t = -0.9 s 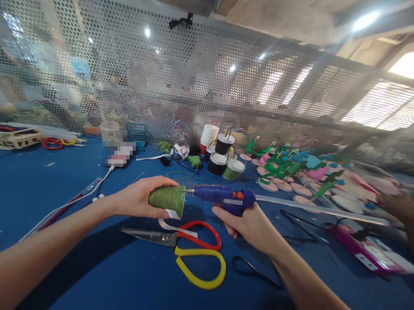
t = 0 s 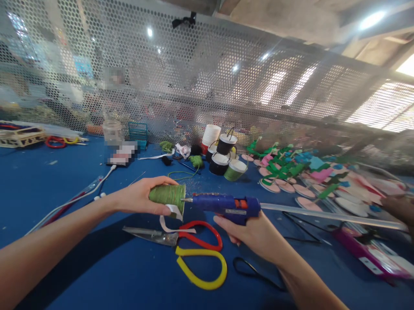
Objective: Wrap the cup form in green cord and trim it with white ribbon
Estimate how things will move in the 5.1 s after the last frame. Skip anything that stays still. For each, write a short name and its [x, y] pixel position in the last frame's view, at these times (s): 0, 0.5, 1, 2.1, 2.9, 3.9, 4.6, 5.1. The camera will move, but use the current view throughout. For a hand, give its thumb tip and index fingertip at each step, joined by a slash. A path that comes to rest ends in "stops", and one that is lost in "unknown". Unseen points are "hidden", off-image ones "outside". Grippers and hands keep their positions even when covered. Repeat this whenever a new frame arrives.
green cord-wrapped cup: [169, 196] [170, 200] [170, 198] [169, 192] [168, 178] [175, 189] [186, 192] [178, 214]
blue hot glue gun: [228, 207] [230, 201] [231, 200] [230, 208] [221, 180] hidden hidden hidden
white ribbon strip: [165, 225] [168, 225] [168, 224] [166, 216] [171, 202] [178, 205] [171, 191] [177, 199]
left hand: [171, 213]/[179, 189] [170, 216]/[180, 187] [170, 213]/[180, 184] [172, 204]/[177, 185] [170, 185]/[169, 168] [181, 200]/[181, 178] [180, 191]/[180, 188] [173, 191]/[166, 194]
right hand: [214, 218]/[229, 231] [215, 211]/[230, 226] [216, 209]/[231, 224] [218, 219]/[230, 232] [219, 182]/[225, 193] [188, 194]/[188, 192] [192, 196]/[194, 203] [191, 209]/[192, 211]

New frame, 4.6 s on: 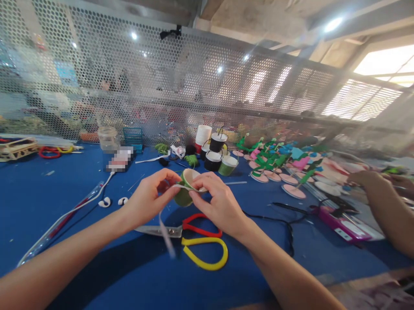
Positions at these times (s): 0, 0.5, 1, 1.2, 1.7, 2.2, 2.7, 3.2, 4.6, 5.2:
green cord-wrapped cup: [187, 188] [181, 208] [181, 215] [180, 220] [179, 239] [175, 241] [170, 224] [176, 214] [180, 211] [175, 216]
white ribbon strip: [173, 189] [179, 195] [179, 202] [179, 207] [177, 225] [176, 221] [174, 205] [178, 200] stops
left hand: [181, 188]/[181, 185] [175, 188]/[169, 192] [175, 195]/[168, 196] [174, 198]/[166, 197] [171, 218]/[167, 209] [167, 211]/[186, 211] [164, 193]/[180, 198] [176, 195]/[179, 192] [176, 196]/[167, 194] [174, 196]/[186, 192]
right hand: [193, 191]/[195, 197] [193, 203]/[194, 204] [190, 211]/[192, 213] [192, 217]/[193, 218] [191, 237]/[194, 237] [192, 234]/[194, 232] [190, 213]/[191, 215] [185, 210]/[188, 209] [187, 205]/[188, 210] [187, 207]/[187, 210]

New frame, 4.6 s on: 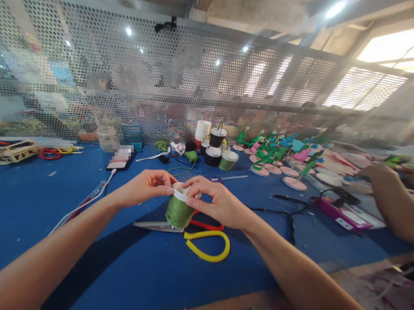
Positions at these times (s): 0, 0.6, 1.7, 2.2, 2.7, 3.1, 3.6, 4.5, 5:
green cord-wrapped cup: [181, 207] [177, 212] [179, 202] [180, 201] [177, 199] [180, 190] [176, 185] [171, 192] [166, 197]
white ribbon strip: [179, 195] [179, 196] [172, 192] [177, 181] [174, 182] [178, 174] [178, 197] [177, 198] [176, 208]
left hand: [176, 192]/[167, 191] [174, 192]/[186, 188] [185, 208]/[186, 184] [170, 197]/[184, 190] [181, 199]/[185, 184] [180, 188]/[178, 170] [182, 174]/[170, 177] [181, 193]/[173, 185] [177, 204]/[169, 188]
right hand: [188, 200]/[189, 205] [188, 203]/[188, 206] [184, 189]/[185, 198] [205, 183]/[189, 188] [187, 185]/[189, 194] [187, 180]/[187, 187] [185, 176]/[182, 180] [204, 167]/[199, 168] [221, 194]/[219, 194]

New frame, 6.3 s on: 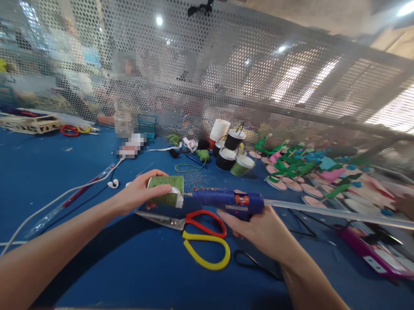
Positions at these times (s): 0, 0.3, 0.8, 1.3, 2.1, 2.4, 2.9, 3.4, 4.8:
blue hot glue gun: [232, 202] [233, 200] [233, 198] [233, 194] [234, 197] [234, 200] [234, 192] [232, 187] [221, 187]
white ribbon strip: [177, 196] [178, 199] [179, 200] [179, 205] [179, 204] [178, 203] [179, 211] [178, 211] [181, 190]
left hand: [173, 186]/[169, 182] [175, 189]/[170, 183] [176, 193]/[172, 183] [176, 198]/[174, 183] [176, 197]/[173, 183] [175, 195]/[173, 182] [174, 206]/[174, 183] [172, 205]/[173, 182] [175, 185]/[171, 183]
right hand: [220, 209]/[226, 222] [220, 211]/[225, 222] [221, 210]/[225, 219] [220, 204]/[230, 217] [220, 206]/[236, 223] [220, 209]/[238, 227] [219, 202]/[229, 215] [218, 196]/[223, 210] [215, 186]/[217, 187]

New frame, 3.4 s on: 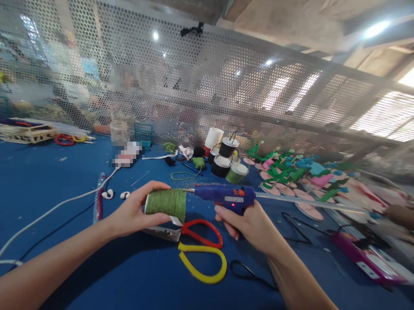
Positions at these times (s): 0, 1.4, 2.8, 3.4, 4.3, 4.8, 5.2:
green cord-wrapped cup: [166, 206] [168, 202] [180, 218] [177, 235] [171, 260] [166, 240] [170, 233]
blue hot glue gun: [227, 196] [218, 195] [223, 201] stops
white ribbon strip: [175, 221] [177, 200] [180, 211] [178, 221] [176, 233] [173, 219] [176, 214]
left hand: [169, 215]/[169, 192] [171, 195]/[167, 192] [170, 204]/[169, 208] [171, 212]/[165, 213] [167, 223]/[185, 225] [164, 209]/[182, 210] [171, 206]/[182, 202]
right hand: [214, 206]/[220, 220] [211, 195]/[213, 195] [192, 218]/[190, 222] [191, 230]/[189, 232] [189, 249]/[187, 249] [186, 232]/[187, 233] [182, 221]/[187, 231]

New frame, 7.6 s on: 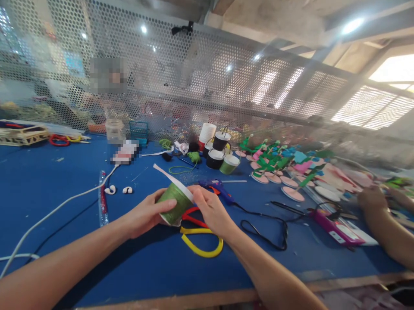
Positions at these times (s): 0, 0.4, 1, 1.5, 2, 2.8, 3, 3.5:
green cord-wrapped cup: [175, 204] [174, 206] [170, 189] [169, 191] [167, 192] [169, 192] [168, 192] [168, 197]
blue hot glue gun: [217, 188] [217, 188] [217, 188] [217, 188] [217, 188] [215, 187] [217, 174] [206, 189]
white ribbon strip: [175, 181] [175, 183] [176, 195] [171, 220] [176, 213] [178, 207] stops
left hand: [179, 202]/[181, 194] [182, 209]/[178, 193] [174, 204]/[167, 179] [179, 202]/[168, 184] [178, 207]/[168, 188] [178, 199]/[173, 185] [177, 199]/[172, 185] [177, 201]/[171, 189]
right hand: [191, 190]/[183, 201] [186, 195]/[183, 201] [182, 201]/[185, 207] [181, 202]/[177, 207] [178, 203]/[177, 209] [219, 194]/[218, 192] [220, 186]/[220, 179] [195, 199]/[188, 197]

